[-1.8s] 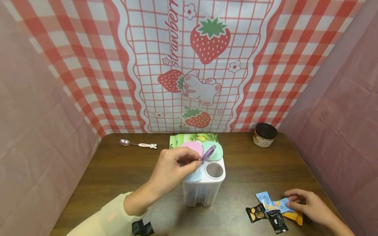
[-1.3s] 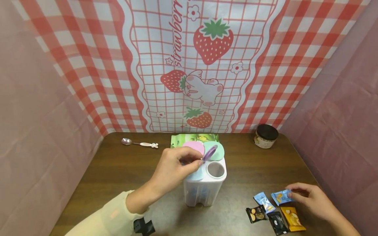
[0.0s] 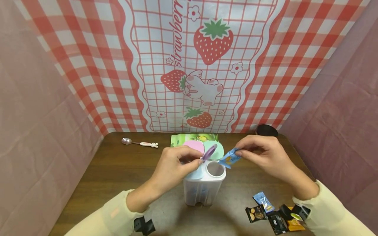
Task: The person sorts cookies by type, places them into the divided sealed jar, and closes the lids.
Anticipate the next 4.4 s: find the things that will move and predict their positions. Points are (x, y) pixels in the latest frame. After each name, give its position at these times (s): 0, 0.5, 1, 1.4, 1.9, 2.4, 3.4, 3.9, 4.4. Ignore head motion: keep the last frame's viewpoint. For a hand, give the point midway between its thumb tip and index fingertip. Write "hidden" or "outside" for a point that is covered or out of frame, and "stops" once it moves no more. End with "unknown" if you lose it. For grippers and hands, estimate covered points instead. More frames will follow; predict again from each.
blue cookie packet: (230, 158) (217, 166) (216, 168) (216, 169) hidden hidden hidden hidden hidden
right hand: (237, 152) (224, 159) (220, 165) (218, 168) (219, 173) (233, 169) (283, 192) (288, 202) (286, 208)

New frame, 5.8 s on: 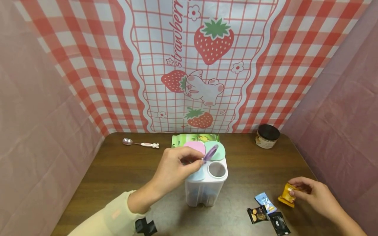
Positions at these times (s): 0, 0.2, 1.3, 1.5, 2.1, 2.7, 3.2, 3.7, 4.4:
yellow cookie packet: (289, 195) (285, 182) (220, 165) (217, 168) (215, 170) hidden hidden hidden hidden
right hand: (288, 187) (285, 177) (226, 160) (224, 164) (215, 173) (220, 175) (243, 169) (259, 181) (262, 195)

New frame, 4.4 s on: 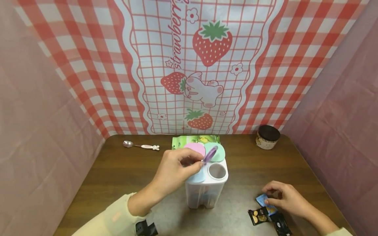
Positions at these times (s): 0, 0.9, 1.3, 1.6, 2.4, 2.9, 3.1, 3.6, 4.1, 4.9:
blue cookie packet: (265, 203) (264, 202) (265, 202) (268, 202) (255, 173) (236, 160) (228, 160) (218, 167) hidden hidden
right hand: (263, 196) (263, 202) (262, 200) (264, 199) (254, 170) (238, 158) (230, 157) (221, 164) (221, 173) (256, 178)

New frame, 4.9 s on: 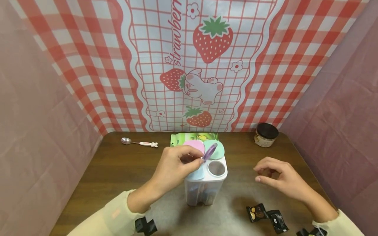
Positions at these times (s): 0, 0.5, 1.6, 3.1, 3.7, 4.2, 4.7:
black cookie packet with white logo: (277, 221) (277, 221) (277, 221) (242, 160) (220, 163) (218, 167) hidden
right hand: (255, 176) (274, 200) (276, 215) (248, 158) (225, 159) (219, 166) (222, 169)

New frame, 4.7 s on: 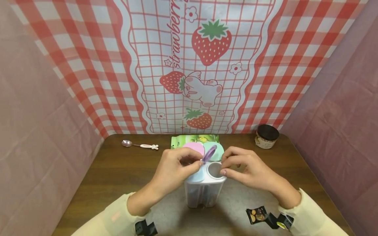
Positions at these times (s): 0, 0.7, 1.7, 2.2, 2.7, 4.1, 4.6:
black packet with cookie picture: (257, 215) (257, 215) (256, 214) (256, 214) (258, 212) (238, 162) (221, 164)
right hand: (221, 171) (250, 182) (259, 209) (257, 211) (257, 212) (243, 158) (226, 161)

